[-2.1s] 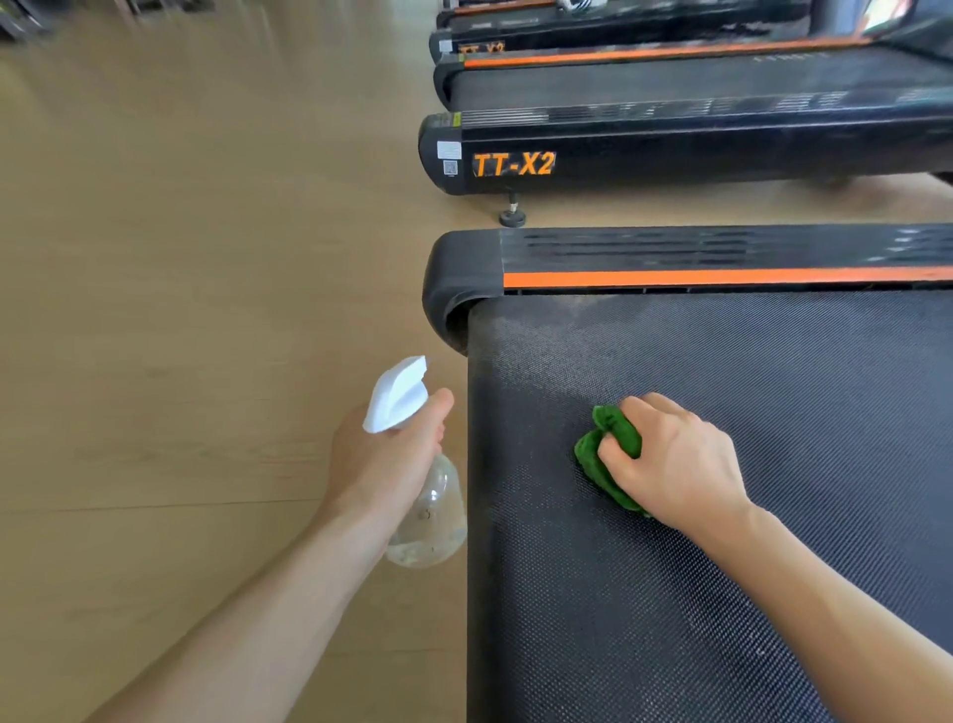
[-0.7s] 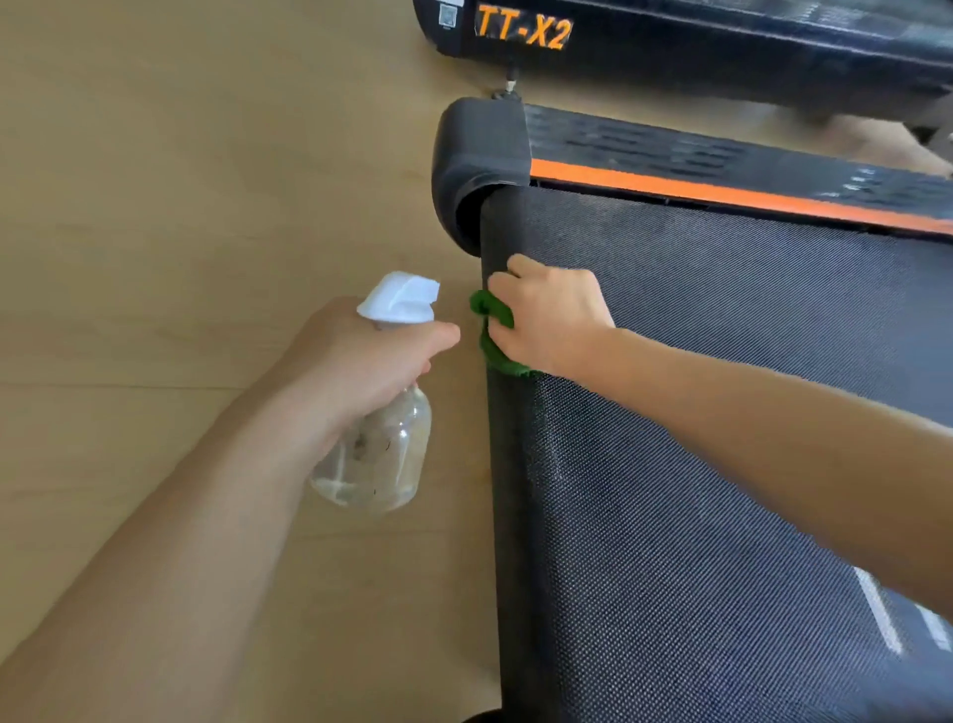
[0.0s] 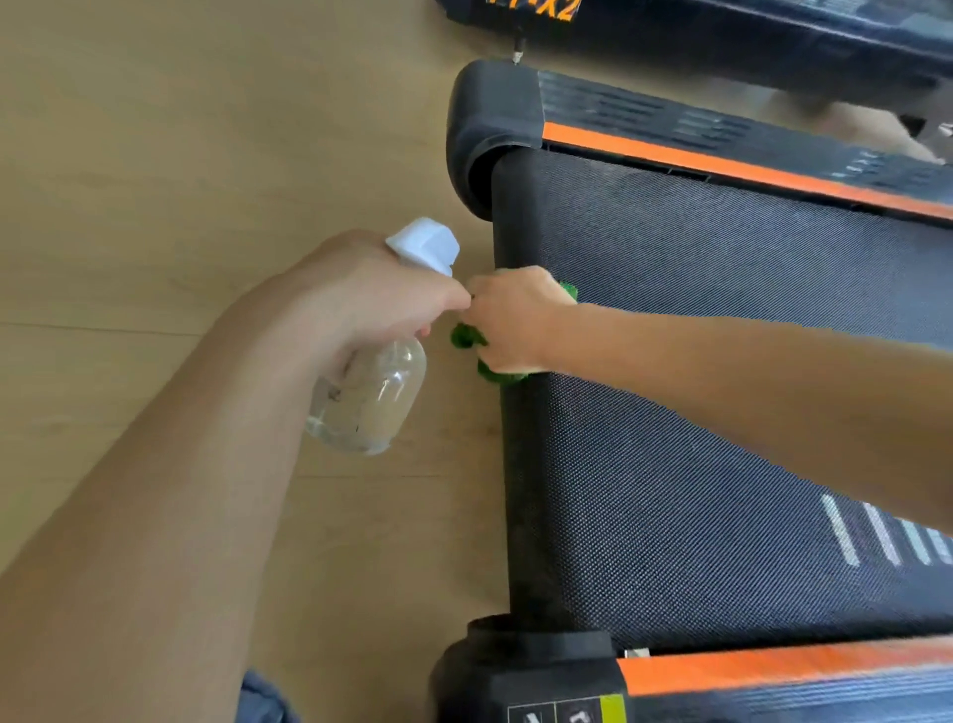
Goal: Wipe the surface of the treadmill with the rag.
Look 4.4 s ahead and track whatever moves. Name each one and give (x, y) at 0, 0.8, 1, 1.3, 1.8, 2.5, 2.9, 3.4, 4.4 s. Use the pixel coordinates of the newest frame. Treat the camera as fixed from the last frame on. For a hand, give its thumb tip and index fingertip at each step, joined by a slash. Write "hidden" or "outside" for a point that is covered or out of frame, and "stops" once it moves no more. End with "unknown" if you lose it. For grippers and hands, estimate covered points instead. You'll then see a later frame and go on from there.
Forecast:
clear spray bottle with white nozzle: (384, 346) (408, 380) (436, 405) (466, 432) (480, 437) (516, 331) (498, 304) (502, 285) (524, 294)
green rag: (499, 340) (514, 552) (546, 521) (610, 566) (647, 593) (618, 505) (587, 227) (590, 264) (612, 289)
left hand: (460, 294)/(436, 317) (502, 349)/(475, 370) (541, 380)/(508, 404) (579, 408)/(533, 432) (575, 388)/(533, 417) (579, 249)/(533, 296) (549, 225)/(512, 262) (544, 215)/(506, 246) (573, 229)/(531, 262)
right hand: (484, 330)/(484, 318) (484, 606)/(492, 574) (522, 510)/(526, 477) (591, 597)/(590, 566) (623, 601)/(653, 591) (594, 503)/(617, 490) (581, 213)/(597, 219) (575, 256)/(591, 259) (600, 281)/(618, 287)

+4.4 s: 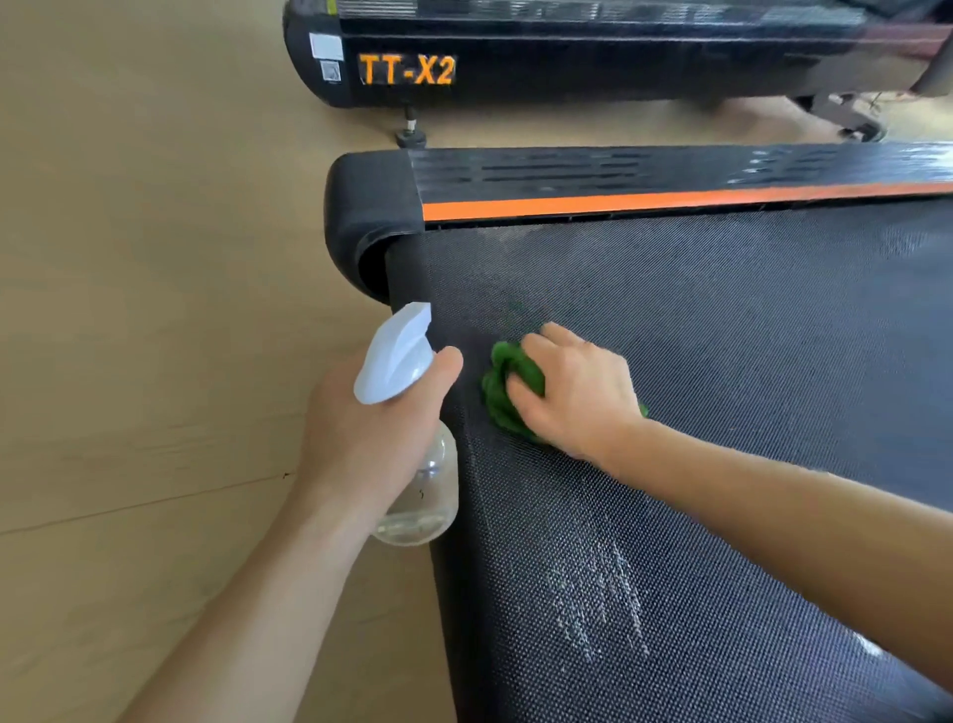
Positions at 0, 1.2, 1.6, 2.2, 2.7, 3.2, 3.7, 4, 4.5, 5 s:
clear spray bottle with white nozzle: (408, 432) (470, 298) (469, 299) (473, 296) (482, 290) (474, 291) (481, 292) stops
green rag: (515, 391) (575, 468) (555, 351) (562, 399) (546, 387) (541, 264) (585, 270) (567, 280) (595, 283) (584, 297)
left hand: (442, 349)/(414, 386) (513, 241)/(507, 272) (498, 242)/(495, 254) (488, 250)/(497, 262) (506, 251)/(513, 252) (493, 258)/(495, 269) (503, 255)/(510, 244) (502, 255)/(508, 249) (495, 261)/(502, 261) (502, 249)/(503, 263)
right hand: (509, 373)/(533, 370) (552, 463)/(587, 460) (545, 345)/(566, 345) (549, 399)/(573, 394) (536, 385)/(561, 384) (540, 256)/(558, 263) (665, 271)/(686, 259) (542, 284)/(561, 262) (577, 287)/(585, 263) (560, 324)/(582, 282)

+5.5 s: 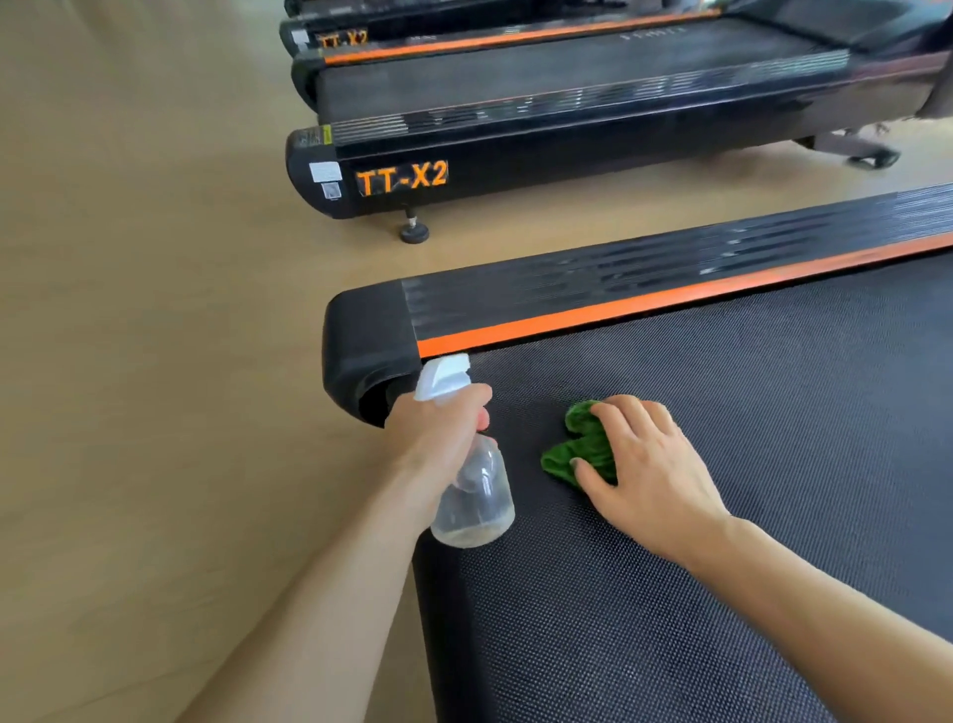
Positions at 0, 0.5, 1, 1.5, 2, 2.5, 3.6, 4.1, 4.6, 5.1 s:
clear spray bottle with white nozzle: (465, 455) (453, 464) (436, 431) (421, 432) (452, 439) (486, 450) (552, 489) (562, 494) (557, 492) (558, 506)
green rag: (584, 446) (607, 344) (466, 374) (559, 333) (614, 339) (573, 417) (631, 562) (634, 565) (674, 352) (736, 365)
left hand: (490, 396)/(486, 418) (465, 384)/(463, 412) (452, 358)/(450, 377) (441, 363)/(433, 387) (479, 372)/(471, 393) (535, 381)/(528, 403) (608, 429)/(591, 457) (622, 434)/(599, 458) (619, 427)/(603, 451) (622, 441)/(601, 462)
right hand: (575, 458)/(592, 415) (598, 358)/(637, 334) (451, 396)/(463, 375) (556, 335)/(580, 340) (614, 349)/(640, 343) (570, 438)/(593, 423) (610, 579)/(650, 577) (603, 576)/(642, 568) (655, 356)/(681, 361) (717, 367)/(749, 368)

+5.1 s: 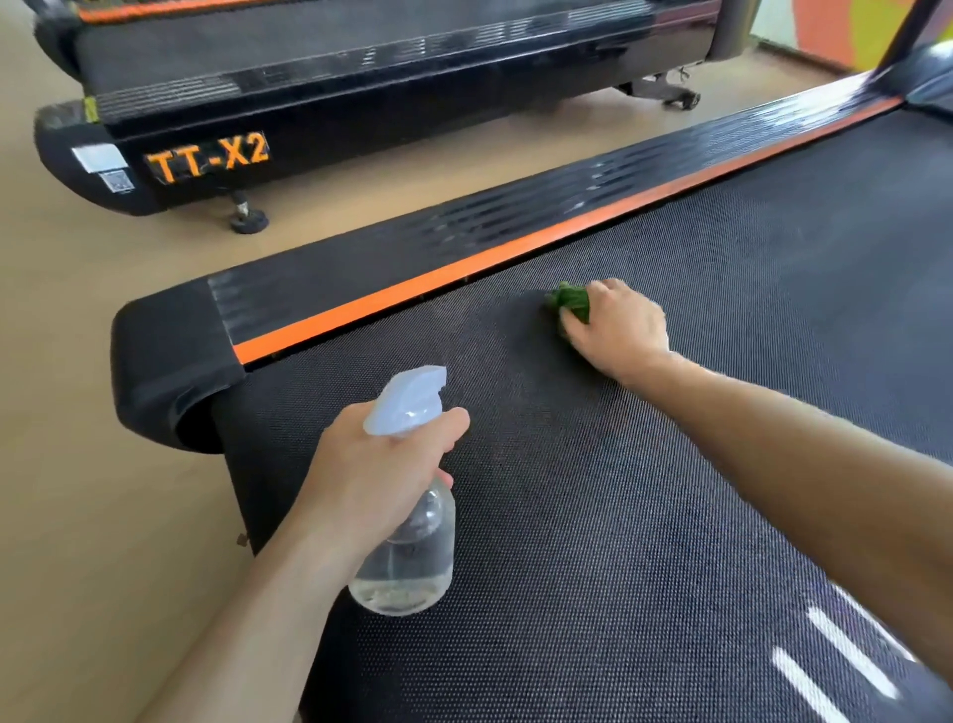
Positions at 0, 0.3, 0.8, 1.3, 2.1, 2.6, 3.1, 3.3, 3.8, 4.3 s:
clear spray bottle with white nozzle: (407, 496) (424, 494) (443, 508) (476, 540) (515, 522) (558, 438) (538, 405) (579, 336) outside outside
green rag: (573, 306) (535, 462) (586, 386) (657, 350) (594, 494) (582, 575) (612, 411) (615, 462) (799, 306) (706, 182)
left hand: (460, 409)/(448, 436) (480, 411)/(466, 439) (506, 425)/(493, 453) (546, 452)/(529, 484) (597, 442)/(569, 465) (635, 375)/(615, 412) (616, 335)/(598, 353) (645, 254)/(640, 274) outside outside
right hand: (562, 311)/(592, 306) (533, 474)/(570, 465) (575, 396)/(610, 398) (649, 352)/(684, 359) (588, 511)/(625, 500) (576, 600)/(619, 580) (599, 428)/(633, 422) (597, 475)/(639, 475) (760, 304)/(841, 347) (688, 157)/(736, 219)

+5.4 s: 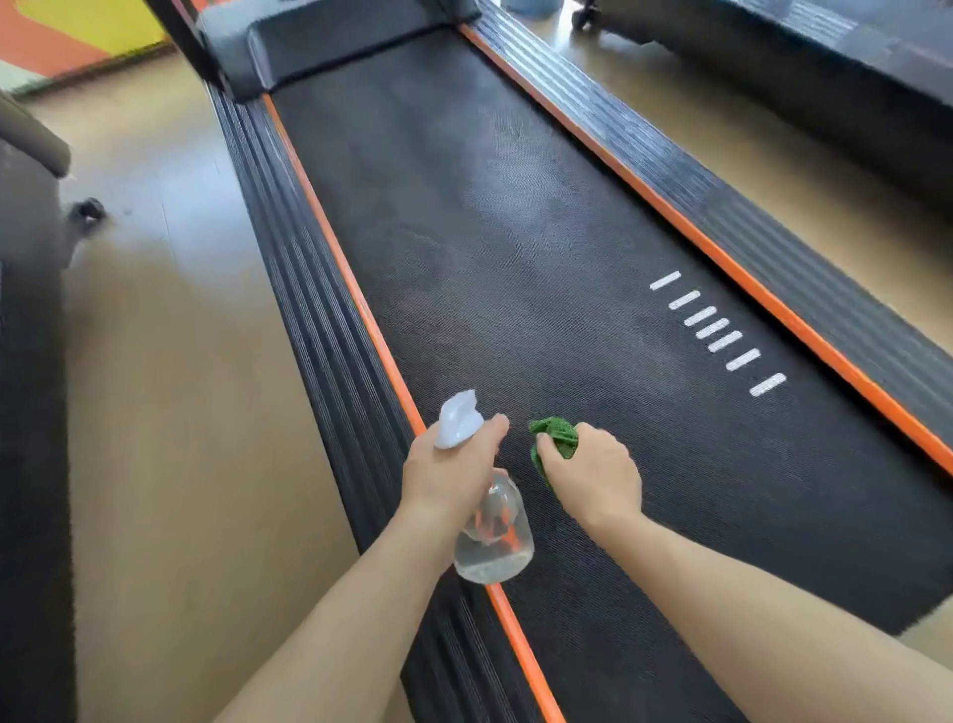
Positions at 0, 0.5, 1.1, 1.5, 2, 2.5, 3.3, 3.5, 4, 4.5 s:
clear spray bottle with white nozzle: (482, 492) (470, 474) (452, 496) (425, 474) (408, 447) stops
green rag: (554, 441) (565, 437) (555, 445) (491, 464) (449, 363) (477, 463) (450, 410) (465, 452) (477, 485) (489, 492)
left hand: (498, 417)/(492, 445) (481, 414)/(483, 441) (456, 439)/(462, 461) (431, 416)/(430, 430) (413, 397)/(411, 418) (415, 399)/(416, 412) (410, 401)/(412, 415) (411, 403)/(412, 415) stops
right hand: (543, 429)/(567, 457) (554, 429)/(575, 449) (541, 442)/(564, 449) (483, 472)/(496, 452) (448, 357)/(461, 354) (470, 451)/(483, 445) (447, 404)/(463, 402) (460, 445)/(478, 442) (468, 480)/(485, 472) (494, 501)/(482, 455)

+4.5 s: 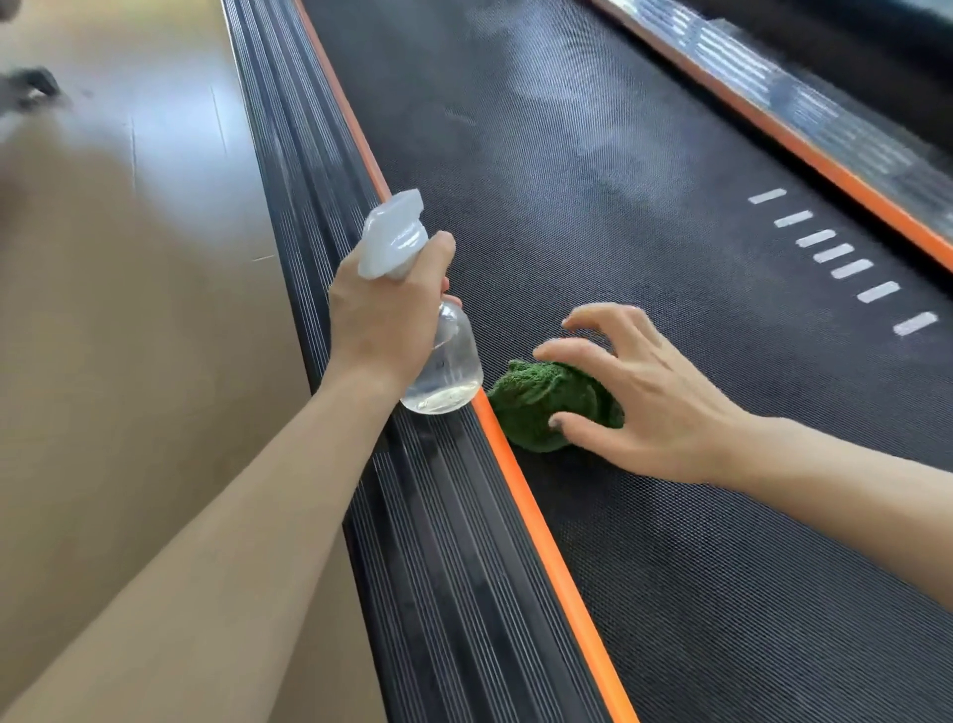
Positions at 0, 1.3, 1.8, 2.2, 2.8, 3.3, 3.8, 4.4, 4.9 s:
clear spray bottle with white nozzle: (423, 306) (424, 307) (424, 305) (433, 307) (527, 371) (586, 375) (598, 373) (526, 329) (518, 327)
green rag: (548, 404) (521, 278) (518, 383) (636, 620) (610, 501) (665, 336) (726, 584) (626, 276) (633, 436)
left hand: (440, 238)/(440, 274) (457, 230)/(449, 260) (457, 233)/(450, 266) (475, 231)/(462, 262) (591, 291)/(573, 323) (647, 296)/(634, 329) (651, 299)/(642, 343) (561, 258)/(549, 286) (540, 257)/(540, 300)
right hand: (557, 418)/(542, 348) (512, 297)/(519, 280) (483, 351)/(473, 366) (644, 642)/(628, 622) (622, 509)/(638, 519) (668, 328)/(675, 345) (725, 589)/(752, 593) (627, 235)/(642, 242) (613, 408)/(651, 413)

